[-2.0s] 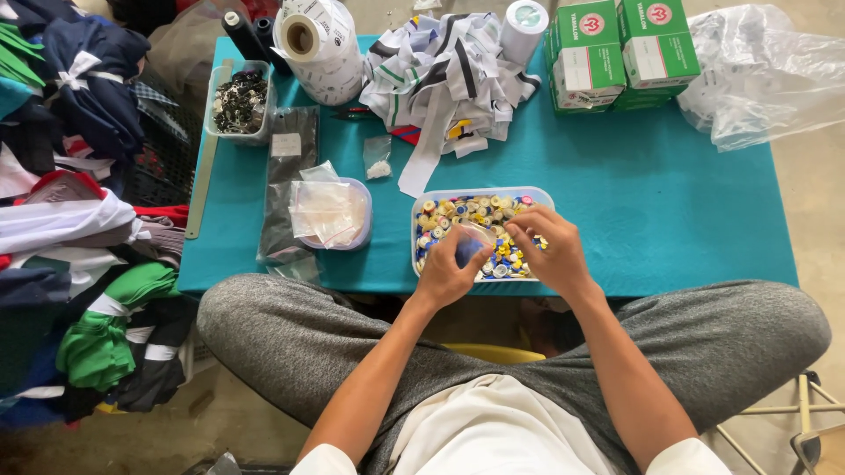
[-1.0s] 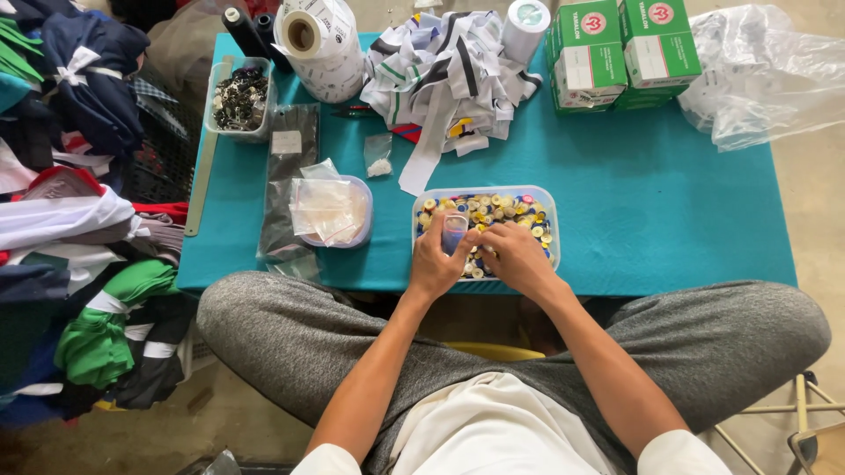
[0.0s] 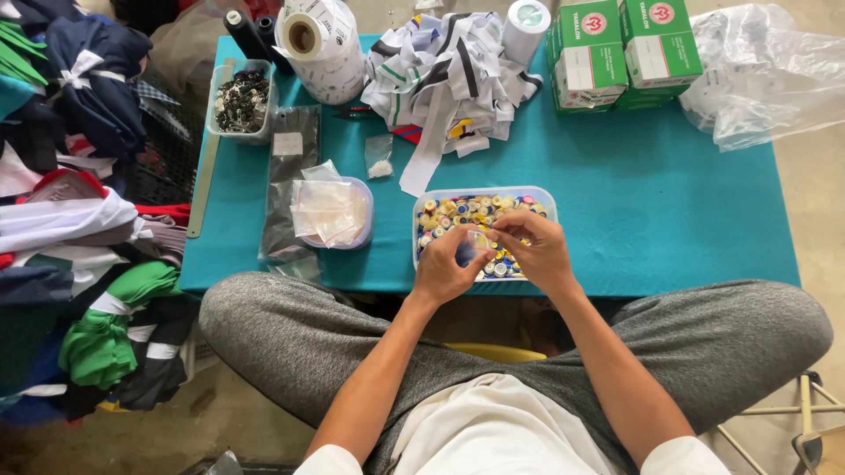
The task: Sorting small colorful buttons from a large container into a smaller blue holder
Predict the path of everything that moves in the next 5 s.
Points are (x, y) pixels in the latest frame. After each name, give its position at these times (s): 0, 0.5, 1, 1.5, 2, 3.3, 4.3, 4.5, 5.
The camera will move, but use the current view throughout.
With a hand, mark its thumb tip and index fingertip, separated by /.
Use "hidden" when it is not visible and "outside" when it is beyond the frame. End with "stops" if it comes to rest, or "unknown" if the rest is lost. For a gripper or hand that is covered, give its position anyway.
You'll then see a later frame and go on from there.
left hand: (495, 255)/(480, 232) (495, 252)/(484, 237) (505, 269)/(487, 250) (503, 272)/(495, 251) (493, 245)/(480, 234) (485, 238)/(462, 235) (493, 245)/(468, 232) (496, 249)/(470, 237) (504, 265)/(492, 240)
right hand: (488, 234)/(494, 225) (479, 250)/(478, 237) (495, 243)/(492, 240) (497, 241)/(490, 236) (500, 232)/(501, 206) (510, 218)/(499, 209) (502, 231)/(492, 227) (504, 229)/(498, 224) (492, 247)/(489, 239)

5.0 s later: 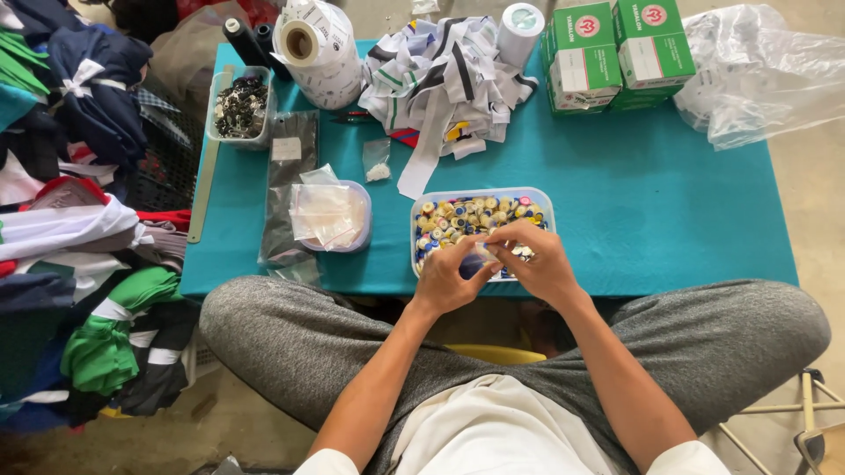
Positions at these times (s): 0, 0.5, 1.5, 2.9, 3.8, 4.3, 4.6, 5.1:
small clear bag of blue buttons: (475, 260) (473, 256) (470, 241) (455, 240) (458, 248) (461, 249) (466, 251) (472, 256)
left hand: (503, 266)/(490, 240) (504, 259)/(490, 245) (486, 244)/(481, 247) (481, 238)/(466, 227) (488, 248)/(468, 243) (486, 246)/(475, 244) (494, 253)/(479, 244) (502, 266)/(486, 256)
right hand: (491, 248)/(487, 240) (489, 252)/(486, 246) (506, 230)/(506, 205) (520, 233)/(504, 210) (501, 233)/(489, 226) (497, 230)/(490, 223) (500, 224)/(498, 214) (483, 241)/(482, 234)

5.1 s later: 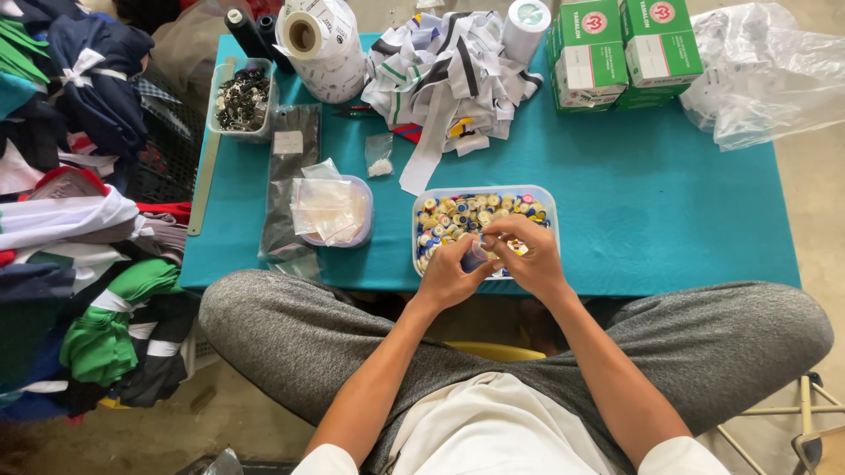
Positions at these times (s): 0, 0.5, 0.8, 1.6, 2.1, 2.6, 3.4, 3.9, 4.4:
small clear bag of blue buttons: (474, 253) (470, 252) (476, 245) (478, 248) (473, 247) (473, 247) (460, 238) stops
left hand: (504, 264)/(488, 253) (497, 252)/(488, 246) (495, 262)/(486, 238) (498, 264)/(488, 250) (486, 260)/(480, 251) (486, 259)/(487, 246) (488, 239)/(481, 238) (468, 229)/(464, 234) (477, 232)/(470, 236)
right hand: (485, 238)/(485, 230) (477, 256)/(481, 249) (493, 236)/(495, 235) (491, 243)/(489, 238) (488, 246)/(483, 240) (488, 244)/(483, 238) (508, 225)/(506, 205) (493, 240)/(486, 233) (492, 241)/(488, 237)

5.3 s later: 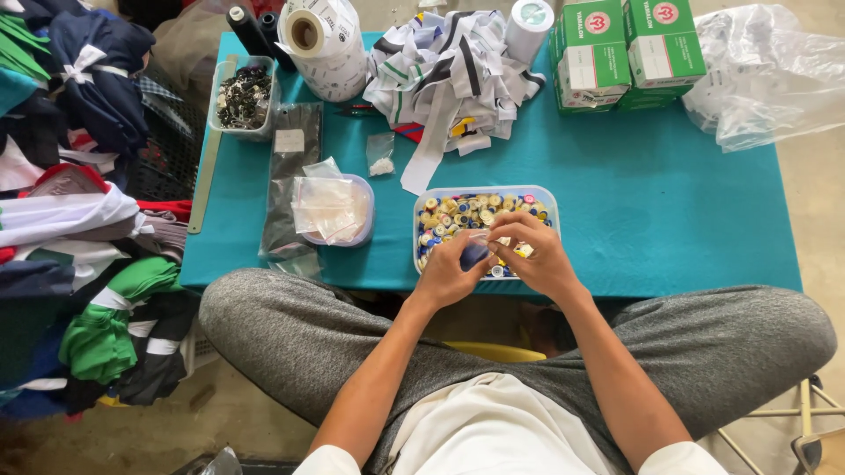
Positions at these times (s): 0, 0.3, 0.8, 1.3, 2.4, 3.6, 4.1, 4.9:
small clear bag of blue buttons: (475, 249) (479, 245) (469, 241) (460, 239) (457, 237) (475, 252) stops
left hand: (499, 259)/(491, 238) (494, 259)/(489, 238) (492, 245)/(482, 236) (480, 239)/(470, 232) (479, 236)/(462, 233) (497, 255)/(484, 243) (504, 259)/(497, 241) (496, 261)/(483, 253)
right hand: (490, 245)/(486, 238) (495, 239)/(491, 231) (499, 243)/(498, 216) (497, 245)/(492, 234) (505, 237)/(498, 221) (497, 245)/(497, 233) (490, 250)/(491, 240) (493, 242)/(488, 237)

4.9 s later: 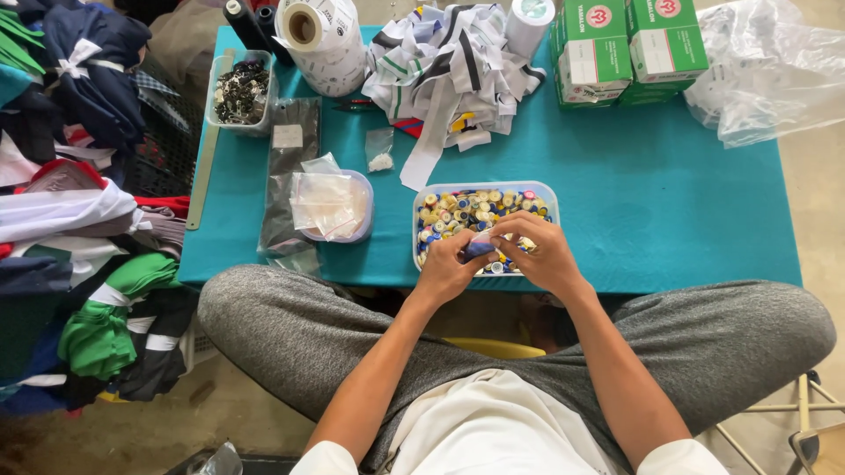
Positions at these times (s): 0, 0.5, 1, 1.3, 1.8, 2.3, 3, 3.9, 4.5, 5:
left hand: (497, 257)/(483, 250) (502, 253)/(493, 233) (494, 243)/(484, 243) (488, 242)/(479, 242) (487, 241)/(479, 240) (489, 241)/(481, 240) (488, 242)/(482, 240) (490, 242)/(482, 241) (491, 242)/(483, 243) (499, 248)/(485, 241)
right hand: (494, 238)/(488, 234) (494, 237)/(490, 231) (500, 249)/(497, 226) (506, 233)/(493, 225) (519, 214)/(507, 204) (504, 224)/(501, 212) (509, 220)/(503, 215) (506, 226)/(501, 216) (499, 232)/(495, 219) (501, 227)/(505, 213)

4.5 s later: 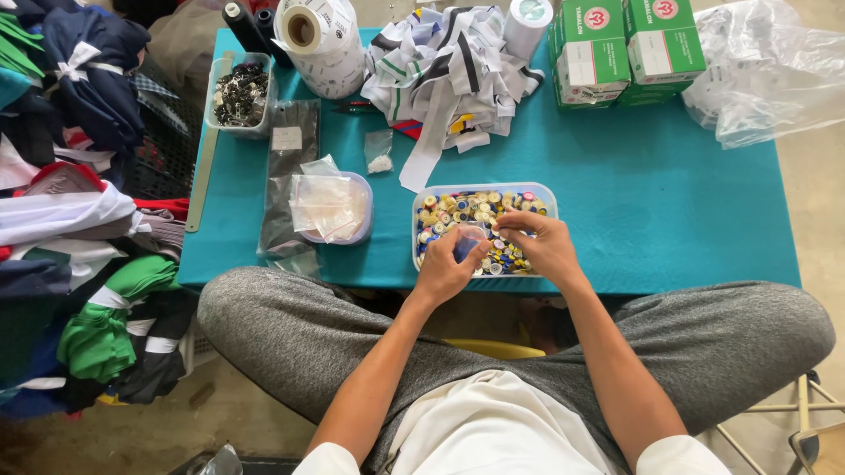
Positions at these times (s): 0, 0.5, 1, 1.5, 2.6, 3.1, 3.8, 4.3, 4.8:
small clear bag of blue buttons: (469, 243) (477, 246) (476, 250) (483, 248) (477, 236) (480, 230) (475, 222) (468, 222) (464, 229)
left hand: (492, 244)/(484, 244) (500, 249)/(486, 242) (497, 255)/(492, 243) (503, 266)/(499, 238) (497, 245)/(492, 235) (499, 249)/(494, 222) (494, 234)/(483, 222) (488, 222)/(484, 212) (490, 227)/(479, 213)
right hand: (499, 233)/(496, 220) (502, 229)/(505, 214) (487, 247)/(479, 231) (502, 243)/(491, 228) (517, 321)/(479, 306) (579, 362)/(499, 352) (508, 246)/(502, 228) (507, 219)/(503, 210) (509, 225)/(505, 217)

